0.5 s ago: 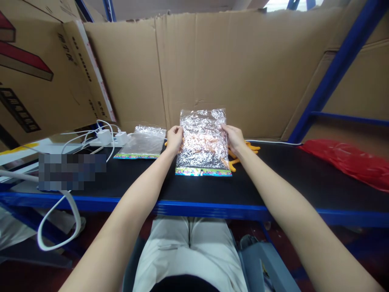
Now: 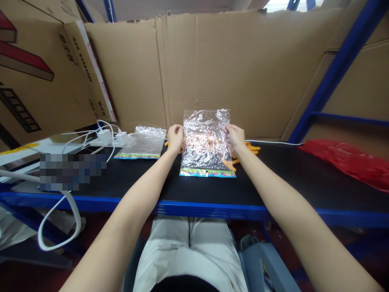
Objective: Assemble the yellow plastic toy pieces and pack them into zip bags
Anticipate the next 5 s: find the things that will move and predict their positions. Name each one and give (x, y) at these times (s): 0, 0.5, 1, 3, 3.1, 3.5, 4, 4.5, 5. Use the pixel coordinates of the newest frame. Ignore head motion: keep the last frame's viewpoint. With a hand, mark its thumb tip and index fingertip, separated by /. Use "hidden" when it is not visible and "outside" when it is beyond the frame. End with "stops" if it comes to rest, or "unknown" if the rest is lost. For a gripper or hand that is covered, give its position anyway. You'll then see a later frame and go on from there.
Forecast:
clear zip bag with colorful header: (207, 144) (233, 127) (229, 135) hidden (143, 143) stops
yellow plastic toy piece with socket: hidden hidden hidden hidden hidden hidden (229, 124) (212, 129) (205, 133)
left hand: (182, 128)/(184, 130) (219, 159)/(224, 139) (204, 146)/(221, 140) unknown
right hand: (226, 125)/(225, 130) (255, 121)/(248, 121) (248, 129)/(243, 130) (205, 151)/(209, 145) (206, 155)/(209, 147) (209, 148)/(213, 144) (219, 122)/(223, 126) (215, 123)/(216, 128) (211, 129)/(209, 138)

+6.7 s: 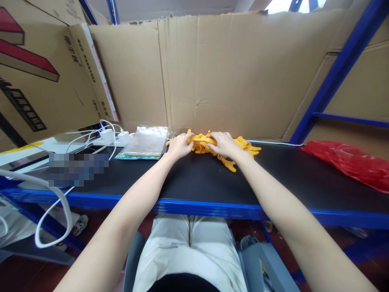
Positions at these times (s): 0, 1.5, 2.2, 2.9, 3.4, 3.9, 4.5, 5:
yellow plastic toy piece with socket: (208, 140) (265, 147) (265, 144) (265, 140) (251, 139) stops
yellow plastic toy branch: (190, 134) (185, 133) (177, 124) (170, 132) (169, 133) (169, 132) (164, 132) (160, 134)
left hand: (193, 142)/(194, 135) (189, 140)/(191, 135) (182, 131)/(183, 125) (183, 138)/(177, 131) (183, 139)/(177, 132) (181, 135)/(172, 130) (173, 131)/(172, 129) (173, 138)/(164, 134)
right hand: (207, 144)/(208, 140) (258, 151)/(267, 150) (261, 147)/(268, 150) (261, 145)/(265, 144) (253, 145)/(253, 143) unknown

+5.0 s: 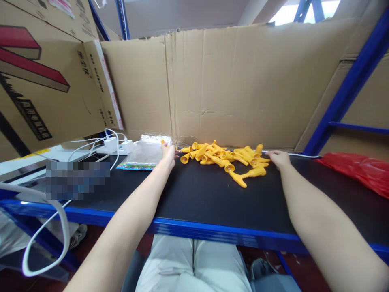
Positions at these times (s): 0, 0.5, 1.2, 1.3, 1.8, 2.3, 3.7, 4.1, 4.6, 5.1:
yellow plastic toy branch: (164, 144) (170, 141) (168, 143) (168, 143) (172, 142) (173, 149) stops
yellow plastic toy piece with socket: hidden (185, 150) (183, 150) (183, 150) (197, 129) (230, 144) (217, 150) (214, 151) stops
left hand: (177, 148)/(167, 143) (177, 148)/(173, 142) (168, 142)/(170, 143) (169, 142)/(170, 143) (175, 151)/(175, 147) (177, 154)/(177, 150) (198, 155)/(200, 138) (200, 154)/(201, 145) (202, 157)/(202, 148) (202, 157)/(202, 149)
right hand: (269, 155)/(266, 154) (271, 156)/(269, 157) (184, 146)/(184, 143) (185, 148)/(185, 145) (201, 134)/(204, 135) (231, 148)/(232, 145) (222, 154)/(216, 144) (219, 156)/(214, 148) (219, 156)/(216, 151) (217, 156)/(217, 153)

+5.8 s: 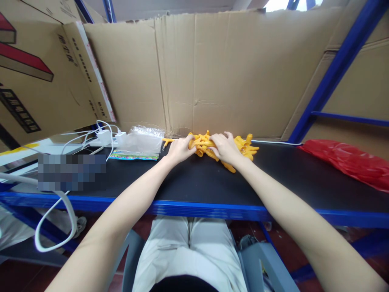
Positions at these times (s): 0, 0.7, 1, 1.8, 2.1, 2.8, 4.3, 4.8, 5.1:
yellow plastic toy piece with socket: (207, 143) (207, 143) (207, 142) (208, 142) (215, 140) (269, 139) (259, 142) (258, 140) (257, 139)
yellow plastic toy branch: (191, 140) (191, 140) (191, 140) (191, 139) (190, 139) (189, 139) (172, 127) (165, 126) (168, 127)
left hand: (195, 147)/(194, 139) (195, 147)/(194, 140) (195, 147)/(194, 139) (194, 147)/(193, 140) (192, 145)/(191, 139) (191, 145)/(189, 139) (172, 137)/(175, 132) (168, 133)/(168, 129) (169, 136)/(170, 131)
right hand: (210, 146)/(209, 142) (210, 146)/(208, 142) (209, 147)/(206, 141) (210, 147)/(207, 141) (216, 143)/(213, 138) (267, 140)/(270, 140) (262, 147)/(260, 145) (255, 143)/(255, 145) (254, 143)/(254, 145)

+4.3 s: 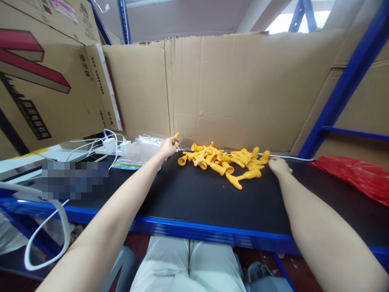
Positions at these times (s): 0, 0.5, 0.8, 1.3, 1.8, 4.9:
yellow plastic toy branch: (176, 137) (169, 136) (172, 137) (177, 144) (174, 149) (172, 149)
left hand: (175, 147)/(179, 142) (172, 143)/(172, 139) (172, 146)/(173, 141) (175, 152)/(177, 147) (175, 159)/(179, 154) (193, 155)/(196, 151)
right hand: (270, 161)/(267, 160) (262, 157)/(262, 159) (261, 157)/(261, 159) (265, 156)/(263, 158) (264, 157)/(264, 159) (238, 140)/(240, 143)

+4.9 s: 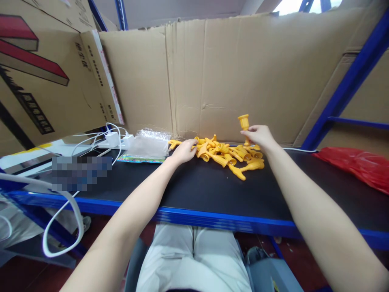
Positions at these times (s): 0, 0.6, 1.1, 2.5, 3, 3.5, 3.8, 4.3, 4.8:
yellow plastic toy piece with socket: (245, 125) (222, 134) (215, 136) (226, 141) (278, 151) (275, 149) stops
yellow plastic toy branch: (196, 143) (198, 142) (194, 137) (195, 143) (187, 143) (181, 138) (180, 133) (173, 131) (172, 133)
left hand: (196, 147)/(199, 143) (212, 148)/(211, 143) (199, 143)/(199, 137) (197, 148)/(196, 143) (190, 146)/(189, 142) (185, 143)/(186, 139) (182, 142)/(184, 138) (175, 134)/(177, 132) (173, 143)/(175, 137)
right hand: (241, 132)/(244, 135) (211, 142)/(211, 139) (220, 133)/(220, 138) (226, 143)/(225, 139) (274, 153)/(278, 154) (270, 157)/(270, 156) (269, 158)/(270, 155) (267, 154)/(267, 154) (266, 155)/(267, 156)

